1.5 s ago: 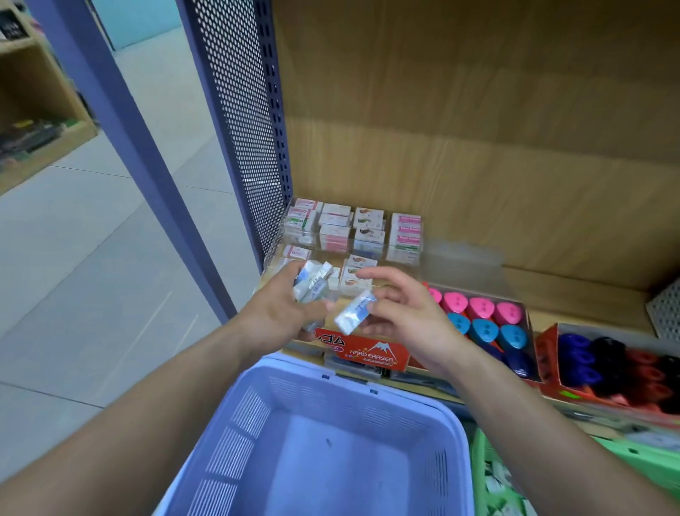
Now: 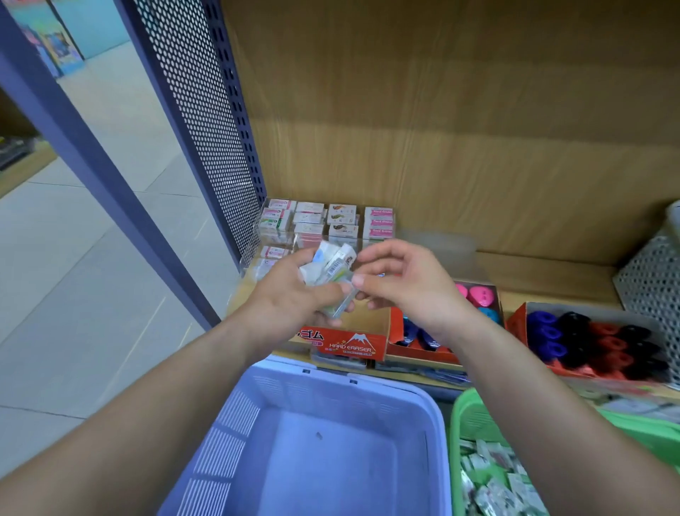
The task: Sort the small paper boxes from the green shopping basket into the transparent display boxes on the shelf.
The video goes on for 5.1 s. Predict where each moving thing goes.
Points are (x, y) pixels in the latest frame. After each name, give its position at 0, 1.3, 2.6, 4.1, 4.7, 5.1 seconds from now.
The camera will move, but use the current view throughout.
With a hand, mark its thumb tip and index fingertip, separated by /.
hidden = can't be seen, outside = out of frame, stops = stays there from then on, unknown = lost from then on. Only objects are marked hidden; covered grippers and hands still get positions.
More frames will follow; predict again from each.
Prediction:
handful of small white eraser boxes: (327, 265) (253, 291) (217, 283) (259, 290) (275, 281) (282, 280)
blue and white eraser box: (344, 298) (336, 269) stops
white eraser box with brown print: hidden hidden hidden (347, 297) (332, 265) (332, 266)
left hand: (351, 288)/(348, 266) (270, 308)/(265, 303) (234, 296)/(227, 283) (278, 301)/(267, 286) (291, 291)/(276, 276) (312, 294)/(292, 276)
right hand: (353, 281)/(358, 261) (332, 275)/(333, 264) (268, 251)/(268, 257) (343, 297)/(339, 281) (330, 266)/(328, 269) (311, 279)/(305, 272)

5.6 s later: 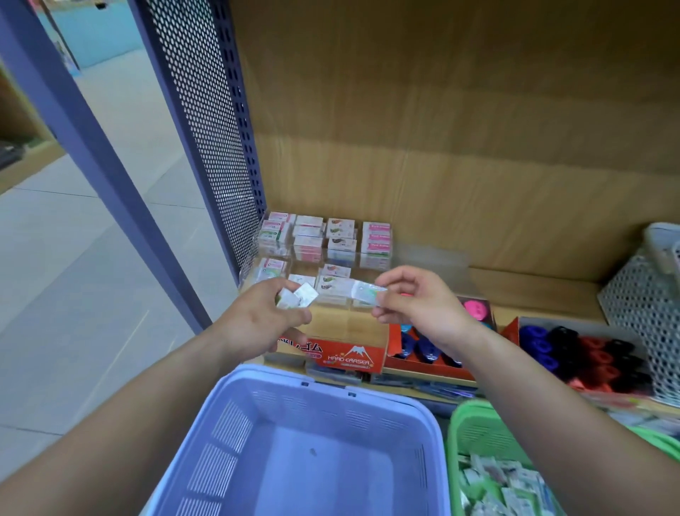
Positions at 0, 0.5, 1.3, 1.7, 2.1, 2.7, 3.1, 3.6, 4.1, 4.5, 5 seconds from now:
handful of small white eraser boxes: (296, 297) (250, 312) (227, 301) (225, 299) (237, 286) hidden hidden hidden hidden hidden hidden
pale green and white eraser box: (368, 293) (318, 278) (267, 259) (272, 264) stops
white eraser box with blue side: hidden hidden hidden hidden hidden (320, 284) (371, 299) (321, 276) (300, 267) stops
white eraser box with green side: hidden hidden hidden hidden hidden (281, 279) (279, 303) (268, 299) (261, 298) (264, 297) (261, 290)
left hand: (311, 310)/(303, 290) (259, 323)/(259, 323) (238, 308)/(237, 298) (235, 307)/(231, 294) (253, 302)/(248, 286) (309, 285)/(306, 275) (298, 311)/(296, 304) (272, 311)/(280, 295) (265, 307)/(272, 290) (271, 305)/(276, 288) (265, 304)/(269, 279)
right hand: (377, 298)/(376, 287) (325, 274)/(323, 270) (271, 249)/(274, 256) (269, 268)/(264, 259) (264, 283)/(258, 275) (320, 287)/(317, 275) (366, 300)/(362, 287) (328, 274)/(326, 269) (302, 258)/(302, 258) (311, 263)/(311, 272) (304, 266)/(300, 261)

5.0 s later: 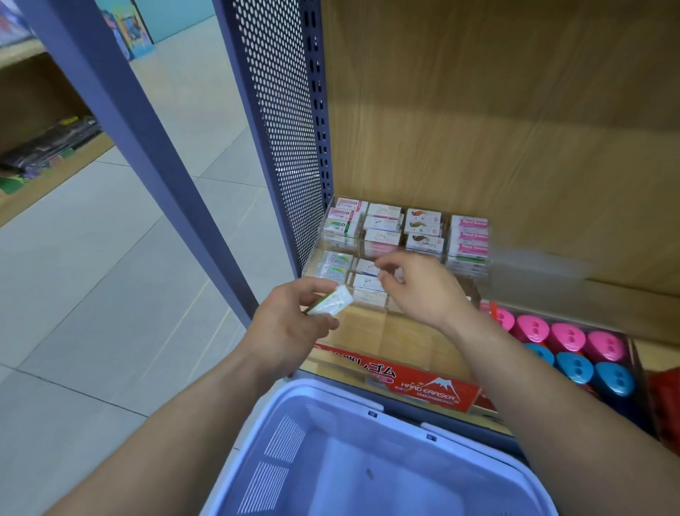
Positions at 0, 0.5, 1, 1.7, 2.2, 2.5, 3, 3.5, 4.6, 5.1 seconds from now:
white eraser box with green side: (330, 302) (386, 299) (416, 305) (416, 341) (424, 288) (363, 268) (371, 270) (366, 284) hidden hidden
left hand: (334, 320)/(341, 289) (375, 308)/(375, 294) (406, 309)/(404, 286) (384, 341)/(393, 325) (390, 370)/(382, 336) (358, 352)/(352, 323) (341, 356)/(333, 326) (354, 359)/(344, 328) outside outside
right hand: (381, 270)/(374, 262) (399, 300)/(397, 283) (425, 309)/(407, 295) (421, 342)/(420, 330) (433, 288)/(430, 275) (371, 267)/(369, 259) (378, 268)/(376, 260) (369, 285)/(373, 273) outside outside

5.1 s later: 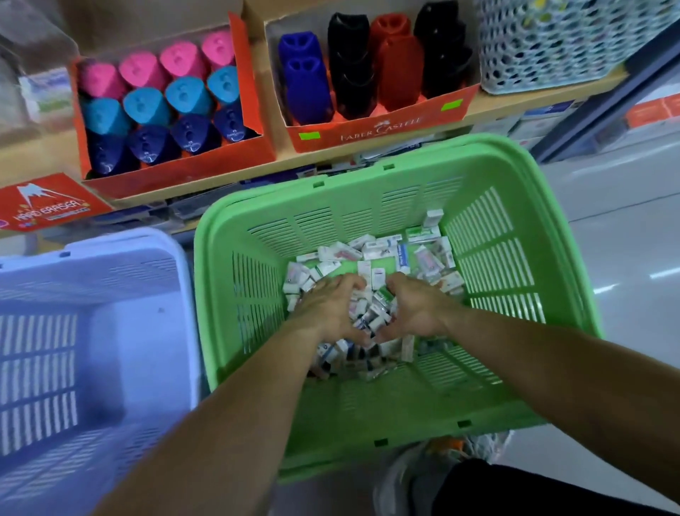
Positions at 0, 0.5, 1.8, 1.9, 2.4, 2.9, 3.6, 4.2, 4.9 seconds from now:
handful of assorted colorful eraser boxes: hidden (362, 310) (356, 275) (355, 274) (342, 271) (345, 271) (41, 314) outside outside
pink Hard Eraser box: hidden hidden hidden hidden hidden (386, 258) (214, 248) outside outside
left hand: (372, 345)/(364, 284) (358, 343)/(360, 291) (371, 284)/(335, 256) (373, 283)/(335, 256) (367, 274)/(340, 269) (366, 282)/(335, 263) (99, 355)/(70, 303) outside outside
right hand: (376, 343)/(387, 288) (372, 337)/(377, 296) (366, 287)/(372, 265) (369, 287)/(374, 268) (382, 280)/(375, 265) (386, 263)/(390, 263) (239, 277)/(223, 229) outside outside

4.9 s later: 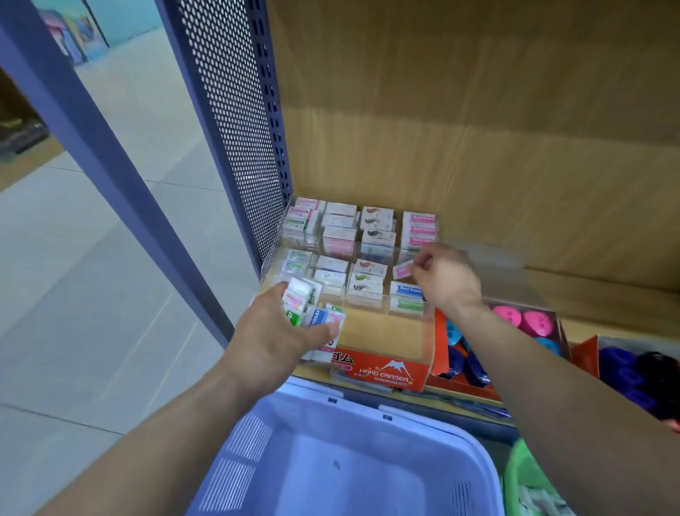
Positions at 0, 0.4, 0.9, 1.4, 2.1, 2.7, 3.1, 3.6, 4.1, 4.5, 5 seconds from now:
handful of assorted colorful eraser boxes: (312, 313) (308, 314) (367, 306) (364, 319) (286, 323) (220, 314) (222, 311) (258, 302) (273, 316) (269, 312) (317, 301)
white eraser box with pink stripe: hidden hidden (404, 328) (406, 340) (381, 308) (294, 257) (282, 278) stops
green and white eraser box: hidden hidden hidden hidden (307, 334) (244, 320) (244, 317) (288, 318) (354, 334) (381, 277) (409, 290)
left hand: (336, 329)/(321, 305) (331, 329)/(322, 303) (408, 317)/(383, 291) (411, 339)/(385, 310) (306, 347)/(297, 329) (245, 334)/(232, 316) (245, 330)/(230, 315) (293, 321)/(288, 302) (300, 349)/(290, 329) (297, 338)/(286, 320) (339, 327)/(325, 305)
right hand: (415, 264)/(416, 265) (423, 270)/(421, 263) (410, 328)/(408, 293) (411, 333)/(416, 295) (388, 313)/(397, 297) (297, 257)/(302, 249) (293, 267)/(291, 269) (291, 302)/(282, 290) (366, 339)/(368, 324) (389, 276)/(392, 270) (414, 287)/(411, 282)

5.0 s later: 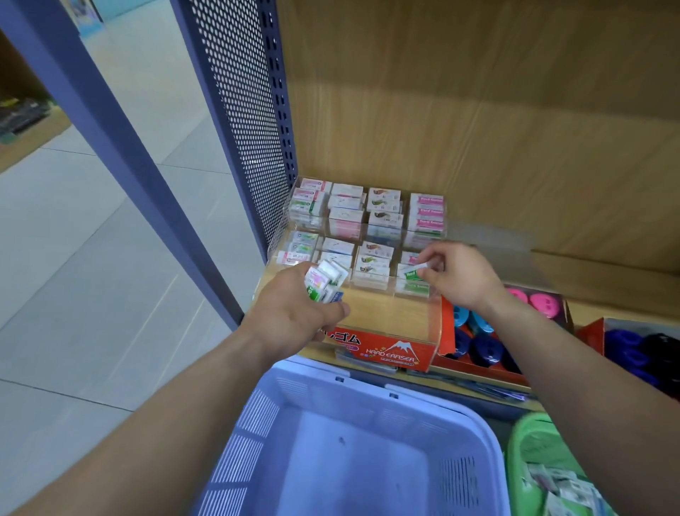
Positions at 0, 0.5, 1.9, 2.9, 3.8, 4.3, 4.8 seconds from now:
handful of assorted colorful eraser boxes: (325, 281) (337, 276) (301, 285) (336, 292) (258, 292) (232, 293) (241, 284)
white eraser box with dark picture: hidden (364, 279) (374, 253) hidden hidden hidden hidden
white eraser box with green logo: hidden hidden hidden (374, 284) (314, 238) (295, 241) (295, 242)
blue Hard Eraser box: hidden hidden (317, 293) hidden (274, 295) (248, 294) (261, 284)
left hand: (348, 307)/(334, 285) (364, 302)/(357, 280) (330, 304)/(322, 288) (366, 309)/(358, 291) (283, 302)/(268, 293) (257, 306)/(248, 296) (266, 301)/(253, 284)
right hand: (421, 269)/(418, 263) (383, 265)/(376, 258) (388, 252)/(388, 271) (384, 281)/(377, 266) (310, 242)/(317, 232) (299, 234)/(301, 233) (276, 251)/(265, 254)

